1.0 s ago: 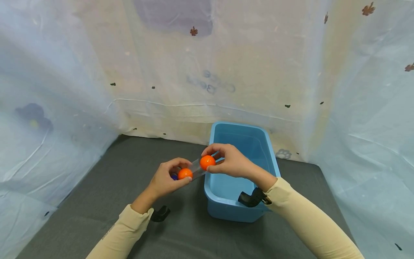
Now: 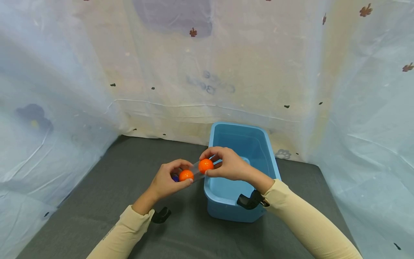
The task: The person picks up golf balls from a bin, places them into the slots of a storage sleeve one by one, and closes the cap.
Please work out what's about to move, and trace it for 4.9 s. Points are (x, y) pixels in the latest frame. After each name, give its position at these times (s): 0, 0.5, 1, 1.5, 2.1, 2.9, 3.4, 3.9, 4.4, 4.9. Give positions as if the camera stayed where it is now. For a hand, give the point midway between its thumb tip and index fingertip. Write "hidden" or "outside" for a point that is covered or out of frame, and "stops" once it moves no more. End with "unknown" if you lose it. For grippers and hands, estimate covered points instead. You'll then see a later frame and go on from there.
orange golf ball: (206, 166) (206, 167) (200, 172) (199, 173) (198, 172) (193, 170) stops
right hand: (201, 169) (201, 169) (202, 169) (211, 164) (230, 160) (262, 157) (276, 164) (278, 181) (278, 193) unknown

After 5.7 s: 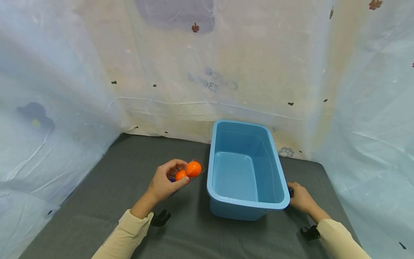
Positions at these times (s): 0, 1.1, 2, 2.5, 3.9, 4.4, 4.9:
orange golf ball: (193, 169) (194, 169) (195, 168) (195, 170) (205, 172) (209, 172) (211, 176)
clear plastic sleeve with golf balls: (186, 173) (186, 173) (187, 173) (188, 174) (197, 176) (200, 176) (203, 179)
round black sleeve cap: (290, 192) (294, 177) (295, 165) (282, 166) (228, 169) (219, 166) (220, 171)
left hand: (185, 174) (185, 174) (186, 174) (186, 174) (197, 177) (201, 176) (204, 178)
right hand: (280, 194) (289, 177) (293, 166) (284, 169) (224, 169) (215, 166) (216, 172)

